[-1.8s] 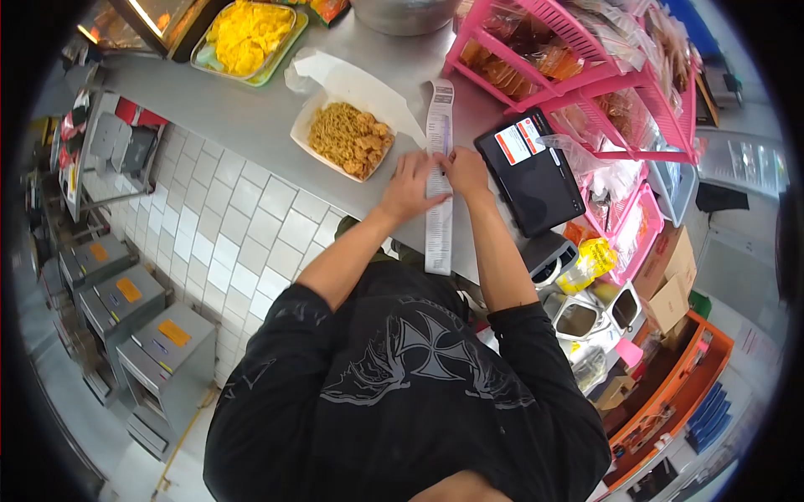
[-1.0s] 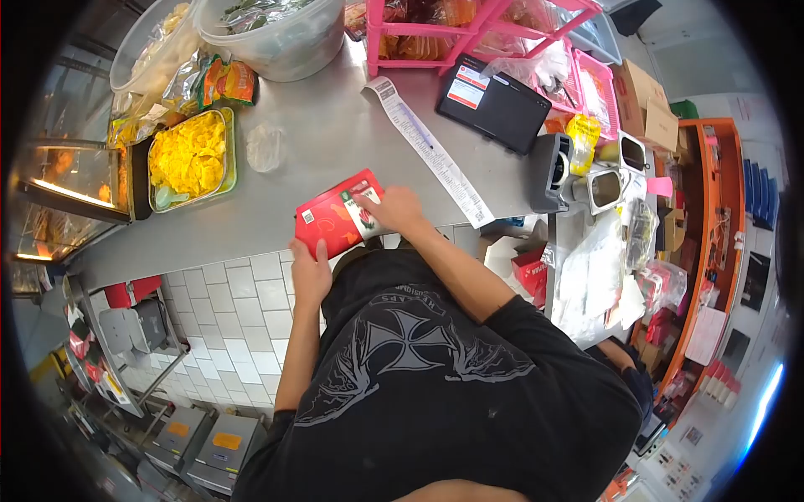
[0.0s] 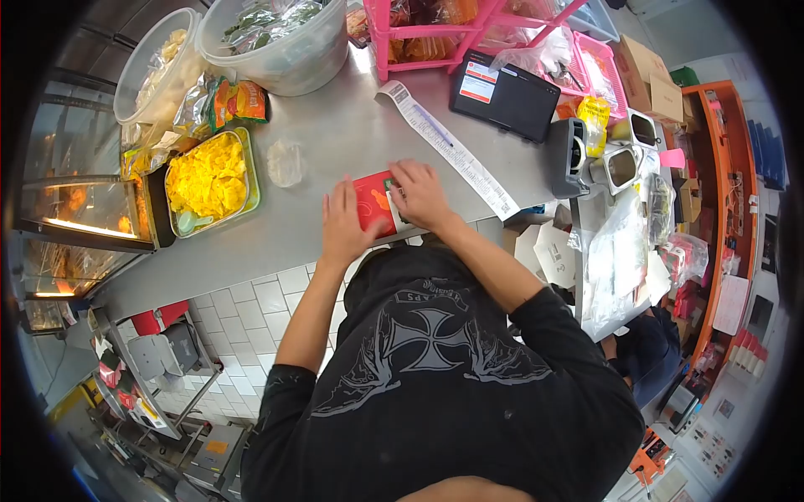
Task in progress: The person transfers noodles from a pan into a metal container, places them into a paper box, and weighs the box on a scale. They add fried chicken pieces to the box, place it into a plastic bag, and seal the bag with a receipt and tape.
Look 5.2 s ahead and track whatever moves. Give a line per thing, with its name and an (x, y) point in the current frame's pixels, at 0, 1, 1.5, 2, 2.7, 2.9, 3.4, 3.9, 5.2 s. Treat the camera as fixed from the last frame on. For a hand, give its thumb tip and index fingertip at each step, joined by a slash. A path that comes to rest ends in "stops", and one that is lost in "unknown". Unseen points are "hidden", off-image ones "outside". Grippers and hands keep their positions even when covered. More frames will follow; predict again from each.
red paper takeaway box: (373, 205) (377, 195) (389, 182) (378, 185) (406, 183) (391, 178) (394, 178) (548, 168) (629, 376)
left hand: (383, 221)/(347, 181) (382, 219)/(379, 175) (404, 205)/(382, 160) (394, 218)/(380, 176) (387, 226)/(394, 178) (382, 216)/(383, 171) (393, 190)/(364, 145) (512, 199)/(507, 138) (709, 252)/(707, 249)
right hand: (398, 187)/(403, 162) (575, 189)/(585, 185) (588, 203)/(582, 201) (461, 213)/(460, 213) (421, 207)/(425, 201) (615, 219)/(615, 217) (647, 253)/(648, 252) (530, 191)/(545, 169) (613, 386)/(609, 378)

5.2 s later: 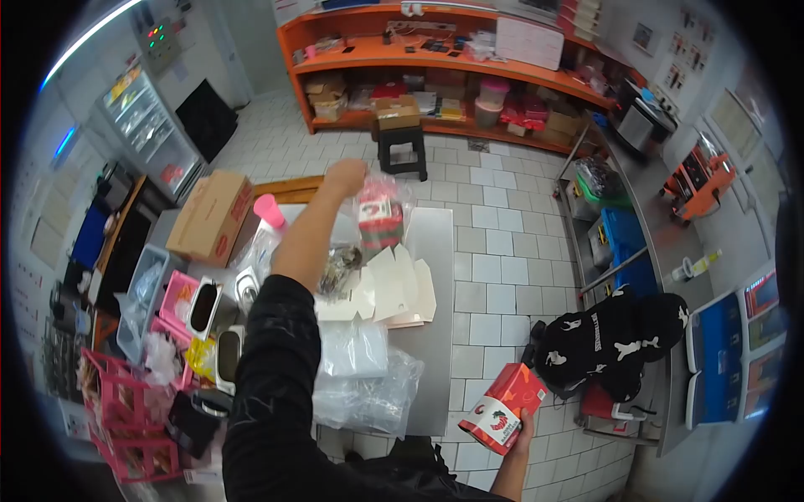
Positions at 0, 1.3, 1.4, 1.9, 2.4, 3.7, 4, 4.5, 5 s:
red paper takeaway box: (504, 408) outside outside hidden outside (128, 473) stops
clear plastic bag with red boxes: (379, 213) outside outside outside outside (116, 468) stops
clear disposable plastic gloves: hidden hidden hidden hidden hidden (147, 368) (144, 364) (141, 326) (135, 344)
left hand: (361, 176)/(362, 175) outside outside outside outside unknown
right hand: (526, 409)/(521, 396) outside/(173, 488) outside/(160, 501) outside outside (148, 366)/(146, 359) (140, 346)/(144, 345) (151, 325)/(153, 323) (140, 344)/(138, 339)

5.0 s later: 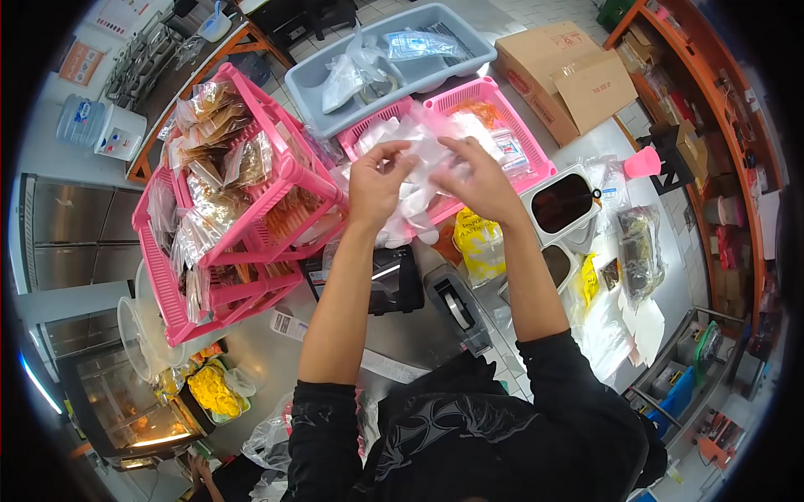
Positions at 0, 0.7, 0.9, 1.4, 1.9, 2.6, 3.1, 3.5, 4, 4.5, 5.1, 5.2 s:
red paper takeaway box: (288, 430) (288, 430) (288, 430) (288, 430) (288, 430) (288, 430) (288, 430) (288, 430) (288, 430) (300, 463) (296, 457) (301, 451)
clear plastic bag with red boxes: (273, 434) (273, 434) (273, 434) (273, 434) (273, 434) (273, 434) (273, 434) (273, 434) (282, 462) (299, 460) (293, 456) (297, 451)
clear disposable plastic gloves: (427, 153) (470, 191) (494, 204) (485, 234) (466, 236) (474, 197) (350, 306) (275, 437) hidden hidden hidden hidden
left hand: (414, 157)/(409, 148) (438, 226)/(432, 214) (399, 193)/(396, 185) (374, 153)/(374, 148) (368, 129)/(368, 124) (447, 193)/(458, 176) (338, 324)/(326, 309) (263, 464)/(231, 459) (259, 460)/(257, 458) (262, 457)/(262, 457) (284, 476)/(245, 446) (303, 469)/(260, 437)
right hand: (451, 167)/(448, 153) (493, 196)/(507, 177) (515, 205)/(530, 183) (505, 225)/(511, 212) (489, 235)/(484, 222) (507, 185)/(490, 178) (374, 319)/(361, 281) (278, 445)/(263, 423) (309, 435)/(302, 433) (315, 465)/(288, 452) (356, 480)/(332, 449) (339, 464)/(316, 430)

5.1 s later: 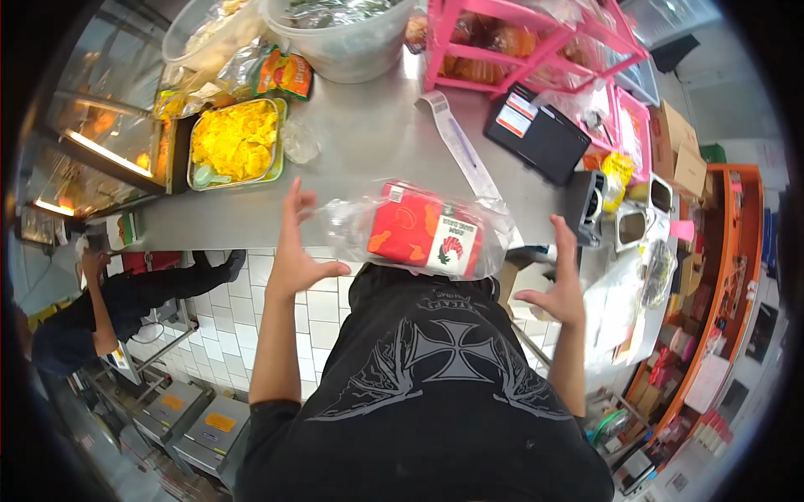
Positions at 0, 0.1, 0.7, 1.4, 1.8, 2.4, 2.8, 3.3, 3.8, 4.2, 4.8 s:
red paper takeaway box: (426, 233) (427, 232) (391, 216) (391, 216) (386, 233) (406, 160) (329, 224) (394, 224) (402, 218) (407, 209) (398, 217)
clear plastic bag with red boxes: (421, 231) (424, 228) (389, 228) (392, 212) (386, 227) (401, 215) (341, 224) (391, 221) (409, 215) (412, 208) (397, 215)
left hand: (355, 266)/(315, 187) (384, 269)/(366, 182) (447, 250)/(449, 224) (453, 199)/(431, 174) (407, 275)/(361, 224) (314, 262)/(382, 176) (322, 385)/(366, 374) (376, 228)/(383, 206) (397, 239)/(399, 228) (396, 213)/(387, 204) (395, 209)/(385, 213)
right hand: (507, 295)/(545, 224) (468, 274)/(509, 201) (440, 237)/(431, 228) (393, 225)/(402, 184) (376, 218)/(364, 202) (444, 172)/(421, 105) (359, 216)/(372, 210) (394, 219)/(377, 212) (560, 165)/(559, 158) (616, 231)/(617, 230) (620, 230)/(622, 236)

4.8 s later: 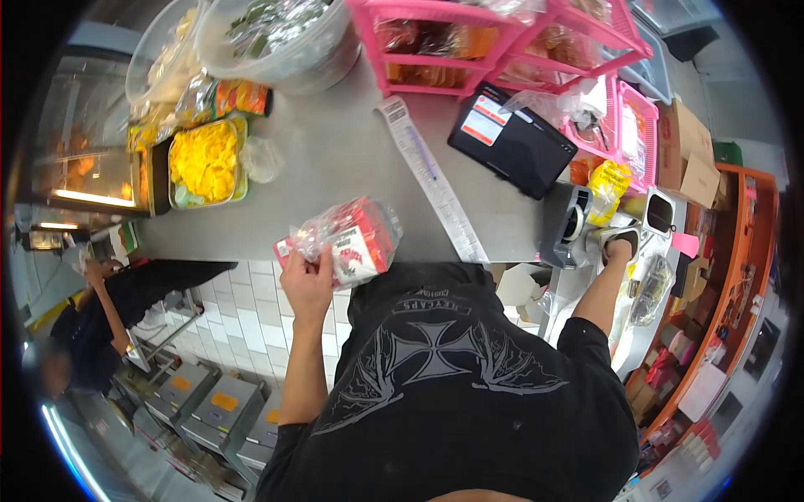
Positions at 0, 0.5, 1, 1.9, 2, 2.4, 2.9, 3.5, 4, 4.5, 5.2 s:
red paper takeaway box: (337, 251) (329, 252) (323, 258) (314, 256) (314, 256) (314, 256) (326, 251) (331, 246) stops
long paper receipt: (433, 181) (433, 181) (433, 181) (433, 181) (433, 181) (433, 181) (433, 181) (386, 169) (311, 181) (276, 217) (304, 292)
left hand: (327, 249)/(319, 252) (324, 248)/(317, 250) (318, 256)/(321, 254) (314, 260)/(314, 251) (314, 262)/(315, 251) (316, 262)/(317, 252) (314, 278)/(311, 273) (433, 281)/(424, 249) (208, 238)/(212, 217) (179, 290)/(188, 281) (253, 372)/(276, 363)
right hand: (611, 243)/(613, 249) (628, 231)/(634, 236) (335, 257)/(330, 249) (327, 251)/(328, 245) (327, 250)/(330, 244) (326, 256)/(326, 247) (369, 224)/(373, 215) (437, 234)/(436, 229) (423, 273)/(421, 269) (392, 297)/(404, 274) (381, 312)/(409, 274)

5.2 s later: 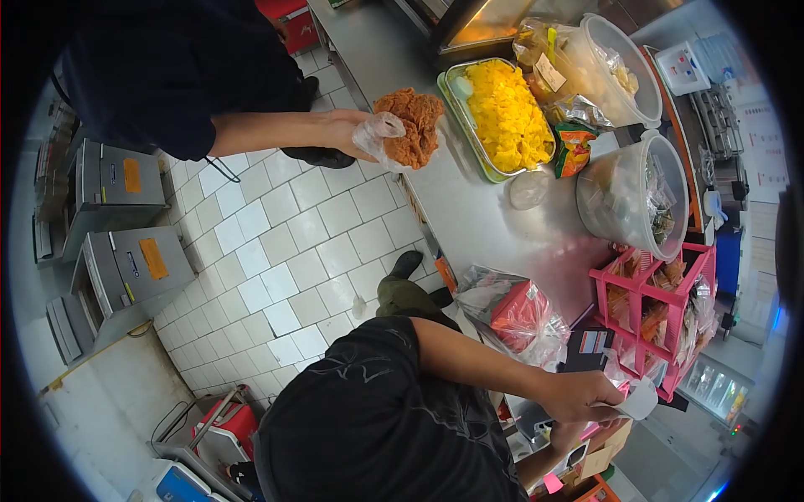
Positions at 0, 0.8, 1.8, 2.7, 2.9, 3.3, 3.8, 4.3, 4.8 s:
long paper receipt: (636, 399) (598, 449) (527, 463) (531, 431) (560, 432) (531, 351) stops
left hand: (617, 419)/(614, 419) (588, 449)/(593, 444) (514, 450)/(513, 446) (530, 392)/(525, 398) (574, 393)/(565, 395) (568, 330)/(574, 317) (498, 403)/(512, 392) (507, 436)/(498, 426) (524, 444)/(517, 445)
right hand: (564, 408)/(572, 397) (522, 396)/(540, 396) (506, 460)/(500, 459) (522, 430)/(517, 430) (553, 416)/(546, 415) (523, 354)/(516, 360) (534, 446)/(534, 447) (541, 456)/(536, 454) (495, 461)/(491, 458)

